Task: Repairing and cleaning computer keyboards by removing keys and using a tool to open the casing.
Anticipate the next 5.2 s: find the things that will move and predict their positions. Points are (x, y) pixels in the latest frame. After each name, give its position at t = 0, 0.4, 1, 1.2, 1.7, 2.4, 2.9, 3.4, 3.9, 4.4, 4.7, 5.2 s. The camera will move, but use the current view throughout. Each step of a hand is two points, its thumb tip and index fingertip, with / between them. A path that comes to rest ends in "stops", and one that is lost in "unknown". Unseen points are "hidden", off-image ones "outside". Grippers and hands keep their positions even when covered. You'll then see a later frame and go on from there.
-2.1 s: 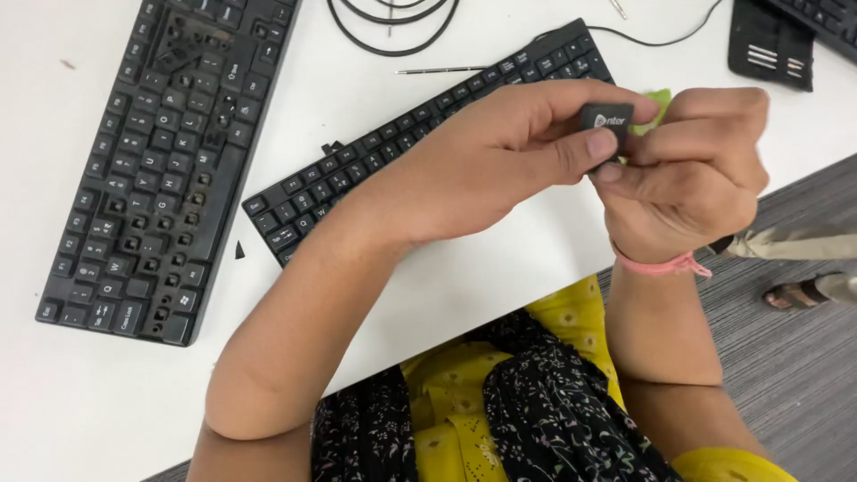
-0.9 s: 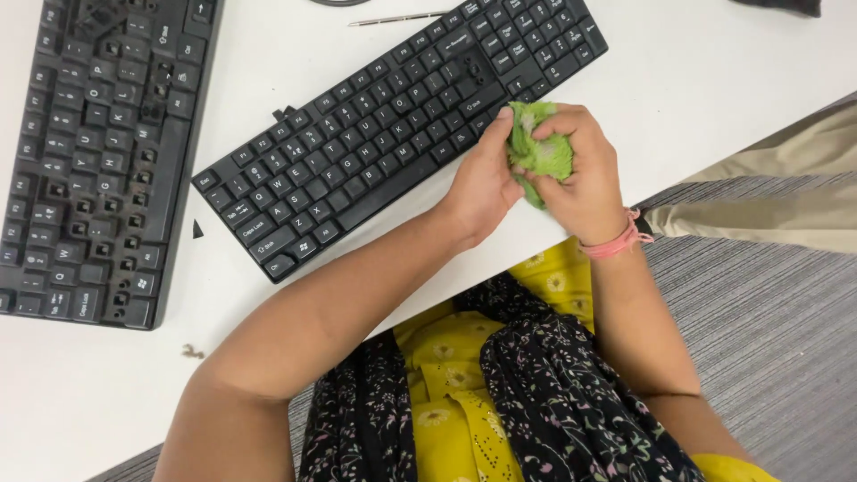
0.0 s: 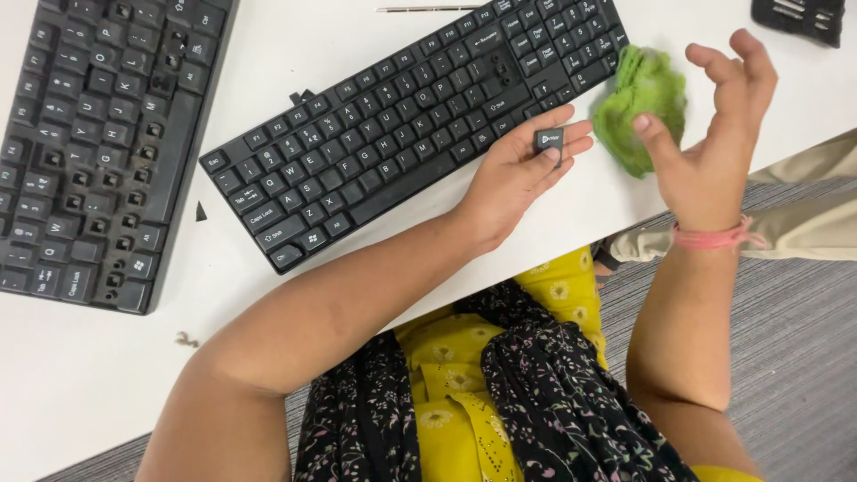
black Enter keycap: (548, 141) (541, 142) (494, 71) (492, 78) (492, 76) (491, 77) (492, 77) (493, 77) (494, 77) (491, 93) stops
green cleaning cloth: (639, 107) (604, 149) (604, 149) (604, 149) (604, 149) (604, 149) (604, 149) (604, 149) (604, 149) (604, 149) (621, 107) (410, 142)
clean black keyboard: (415, 123) (415, 123) (415, 123) (415, 123) (415, 123) (415, 123) (415, 123) (415, 123) (415, 123) (415, 123) (415, 123) (435, 137)
left hand: (557, 147)/(572, 112) (548, 154)/(556, 104) (539, 215)/(572, 196) (547, 214)/(577, 197) (550, 214)/(576, 202) (550, 215)/(576, 204) (555, 218)/(581, 205) (562, 219)/(586, 213) (561, 225)/(581, 219) (562, 223)/(583, 218) (564, 239)/(581, 235) (361, 282)/(262, 185)
right hand: (638, 124)/(681, 72) (548, 168)/(544, 129) (496, 101)/(484, 54) (496, 100)/(485, 55) (498, 97)/(484, 59) (498, 92)/(486, 59) (498, 82)/(493, 74) (504, 87)/(504, 78) (506, 66)/(508, 60) (553, 60)/(549, 45) (614, 117)/(633, 76) (429, 164)/(405, 137)

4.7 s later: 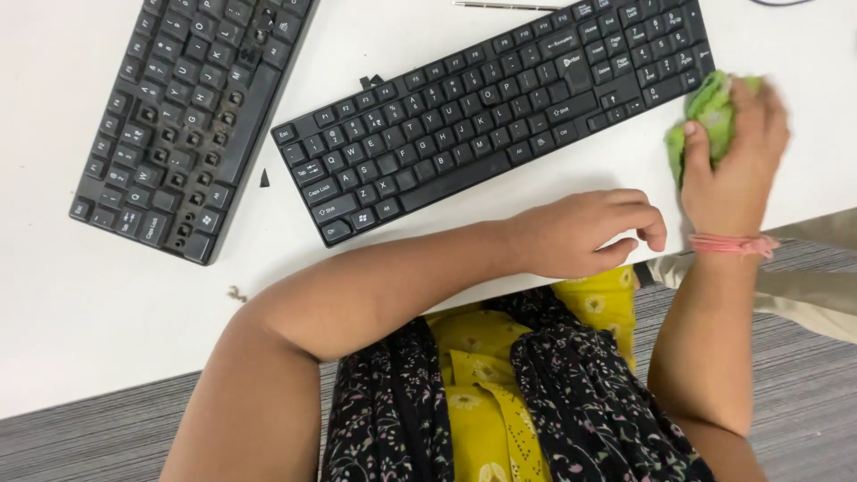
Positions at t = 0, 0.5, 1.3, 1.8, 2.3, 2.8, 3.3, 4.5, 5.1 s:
green cleaning cloth: (710, 123) (485, 135) (485, 124) (407, 203) (530, 75) (604, 44) (503, 84) (563, 63) (612, 90)
clean black keyboard: (493, 110) (543, 139) (542, 143) (543, 142) (554, 135) (544, 142) (538, 148) (533, 136) (544, 132)
left hand: (631, 249)/(650, 247) (421, 263)/(353, 155) (433, 259)/(359, 165) (436, 251)/(372, 155) (438, 254)/(365, 149) (432, 258)/(354, 158) (429, 261)/(346, 158) (424, 256)/(347, 150) (422, 257)/(350, 147)
right hand: (703, 132)/(733, 92) (504, 157)/(484, 128) (510, 139)/(495, 109) (423, 203)/(410, 197) (531, 99)/(556, 65) (609, 64)/(627, 35) (515, 120)/(517, 89) (578, 93)/(580, 63) (628, 117)/(625, 93)

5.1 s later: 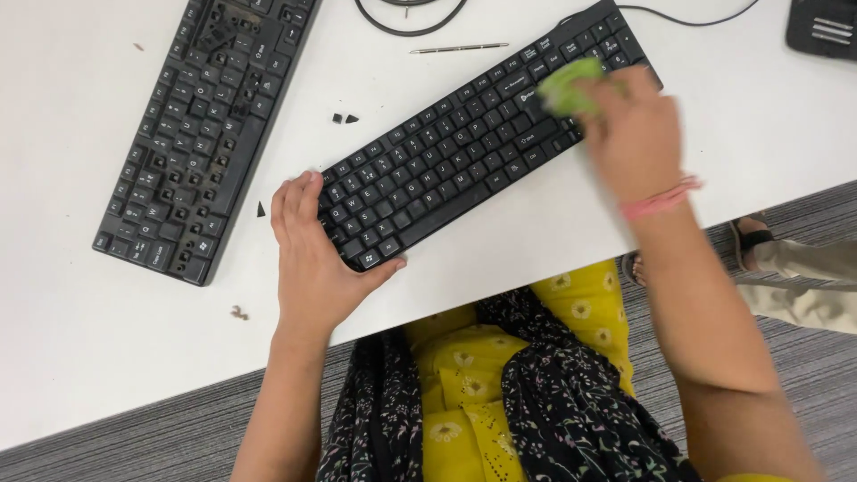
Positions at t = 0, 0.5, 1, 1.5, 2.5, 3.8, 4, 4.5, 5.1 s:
green cleaning cloth: (572, 88) (410, 207) (530, 86) (537, 92) (521, 95) (513, 148) (487, 179) (571, 118) (570, 70)
clean black keyboard: (482, 137) (481, 136) (472, 139) (466, 139) (463, 140) (466, 139) (467, 143) (471, 139) (455, 134)
right hand: (586, 111)/(576, 90) (442, 227)/(417, 208) (552, 101)/(540, 89) (568, 107)/(544, 92) (540, 113)/(516, 93) (528, 167)/(524, 133) (499, 205)/(504, 161) (571, 144)/(562, 111) (585, 66)/(576, 41)

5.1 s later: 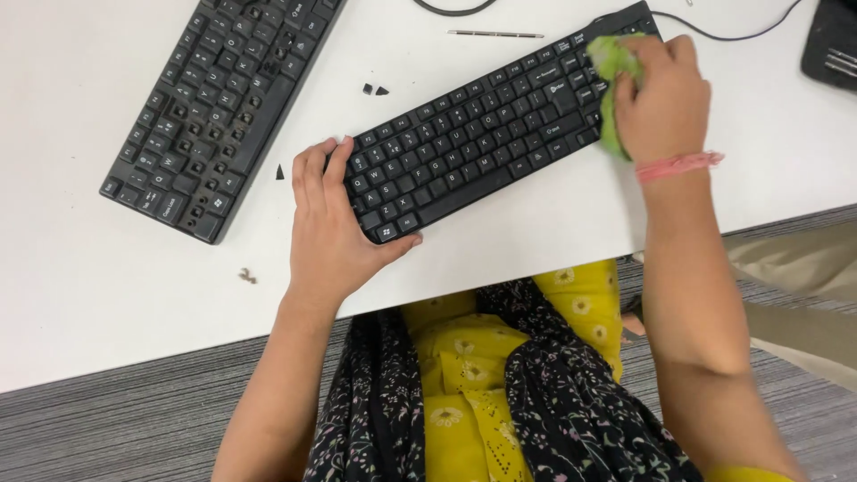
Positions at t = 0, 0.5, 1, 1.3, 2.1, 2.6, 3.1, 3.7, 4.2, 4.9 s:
green cleaning cloth: (613, 80) (530, 94) (578, 87) (563, 98) (421, 142) (605, 53) (597, 63) (599, 86) (590, 86) (522, 95)
clean black keyboard: (506, 123) (508, 141) (518, 132) (514, 134) (519, 122) (515, 126) (513, 128) (518, 127) (513, 129) (512, 132)
left hand: (417, 246)/(344, 142) (423, 249)/(361, 148) (430, 245)/(362, 143) (428, 246)/(358, 142) (430, 242)/(359, 138) (429, 243)/(357, 140) (428, 243)/(357, 141) (430, 243)/(362, 144) (428, 241)/(358, 145) (428, 238)/(356, 140)
right hand: (629, 78)/(625, 53) (548, 112)/(526, 87) (596, 88)/(580, 71) (574, 100)/(561, 83) (430, 163)/(420, 138) (607, 79)/(594, 56) (594, 87)/(578, 79) (610, 93)/(595, 79) (604, 92)/(581, 69) (508, 123)/(523, 88)

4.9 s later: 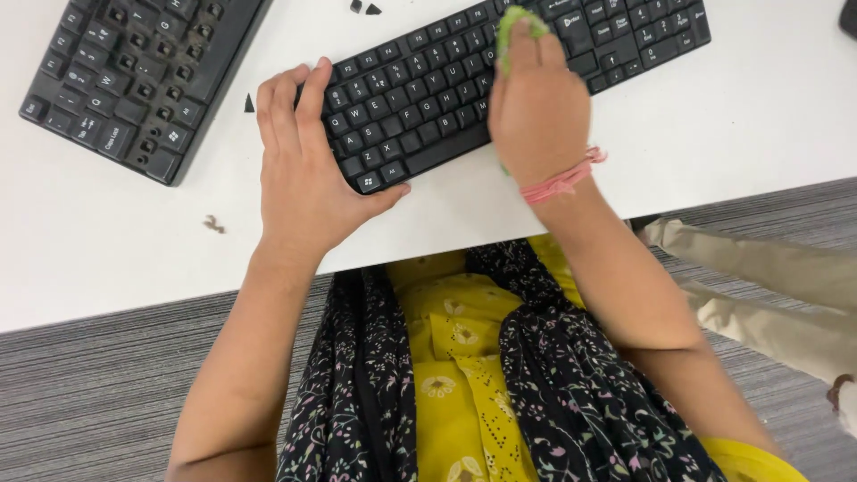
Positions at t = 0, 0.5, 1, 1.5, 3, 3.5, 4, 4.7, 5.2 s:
green cleaning cloth: (518, 32) (438, 130) (429, 146) (413, 163) (713, 93) stops
clean black keyboard: (509, 74) (511, 74) (512, 77) (512, 72) (541, 64) (577, 48) (492, 44) (472, 49) (478, 44)
left hand: (404, 192)/(323, 65) (405, 192)/(329, 66) (404, 188)/(331, 63) (408, 181)/(336, 71) (416, 161)/(424, 144) (389, 96)/outside (241, 22)/(290, 1) (313, 33)/outside (275, 28)/(288, 2)
right hand: (502, 63)/(523, 22) (465, 150)/(441, 130) (448, 186)/(422, 144) (437, 191)/(409, 162) (731, 20)/outside (792, 24)/outside (733, 15)/outside (685, 18)/(664, 19) (649, 4)/outside

